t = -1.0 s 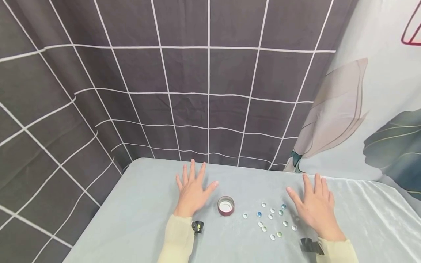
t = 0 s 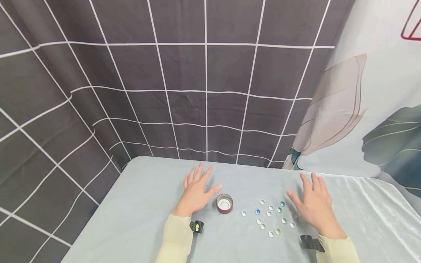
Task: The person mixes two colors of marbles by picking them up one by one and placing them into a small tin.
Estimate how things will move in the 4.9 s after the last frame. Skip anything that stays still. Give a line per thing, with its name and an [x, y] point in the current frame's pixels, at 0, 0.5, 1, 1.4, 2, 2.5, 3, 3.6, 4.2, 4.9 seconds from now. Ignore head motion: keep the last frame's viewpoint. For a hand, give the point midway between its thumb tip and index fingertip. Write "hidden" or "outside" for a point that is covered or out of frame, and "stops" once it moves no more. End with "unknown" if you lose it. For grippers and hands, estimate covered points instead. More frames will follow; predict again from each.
left hand: [219, 177] [224, 190] [226, 199] [227, 199] [228, 203] [231, 206] stops
right hand: [299, 183] [296, 188] [291, 192] [289, 194] [285, 200] [286, 204] [287, 205] [286, 205] [286, 203] [283, 199]

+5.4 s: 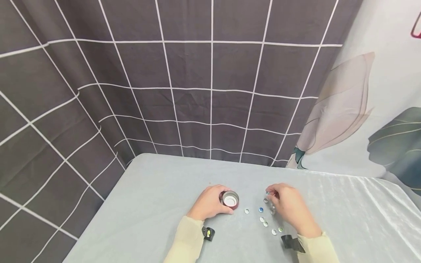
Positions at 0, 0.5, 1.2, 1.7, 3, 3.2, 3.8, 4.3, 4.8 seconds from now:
teal glass marble: [268, 193] [250, 195] [236, 199] [234, 200] [226, 201] stops
right hand: [272, 195] [254, 198] [239, 202] [237, 201] [236, 197] [241, 197] [256, 191] [267, 195] [273, 199]

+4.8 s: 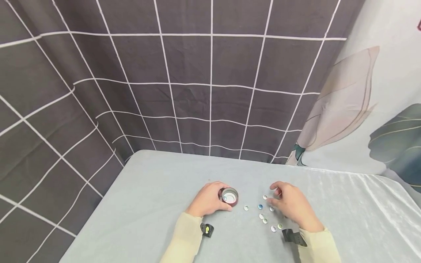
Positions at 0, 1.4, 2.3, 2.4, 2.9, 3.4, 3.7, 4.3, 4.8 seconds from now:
right hand: [273, 197] [285, 206] [286, 208] [286, 208] [286, 208] [286, 208] stops

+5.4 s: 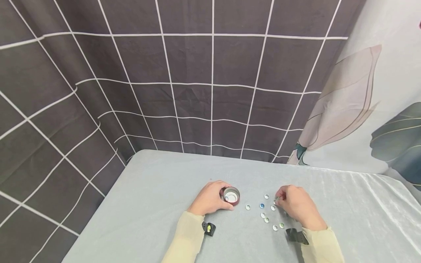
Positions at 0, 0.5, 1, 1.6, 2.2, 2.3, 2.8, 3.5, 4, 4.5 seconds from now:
clear glass marble: [277, 199] [274, 197] [270, 198] [262, 197] [257, 194] [256, 194] [247, 195] [239, 198] stops
right hand: [282, 203] [278, 202] [273, 203] [265, 200] [260, 197] [259, 196] [250, 198] [242, 200] stops

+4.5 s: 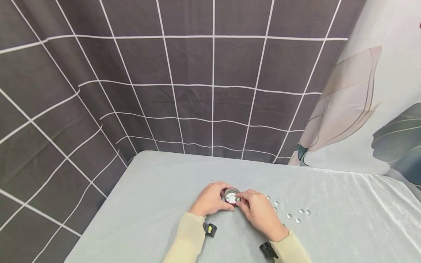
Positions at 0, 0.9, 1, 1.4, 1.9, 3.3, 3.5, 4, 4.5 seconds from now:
right hand: [240, 201] [241, 200] [241, 200] [245, 199] [249, 197] [259, 196] [258, 200] [254, 207] [252, 211]

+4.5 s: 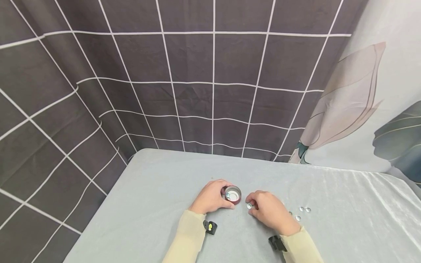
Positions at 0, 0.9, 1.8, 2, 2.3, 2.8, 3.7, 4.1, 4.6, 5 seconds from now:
clear glass marble: [249, 206] [249, 206] [250, 205] [250, 204] [250, 203] [249, 201] [246, 200] [245, 200] [243, 199] [241, 198]
right hand: [252, 209] [253, 208] [253, 208] [253, 207] [252, 206] [252, 204] [249, 200] [248, 200] [245, 200] [244, 198]

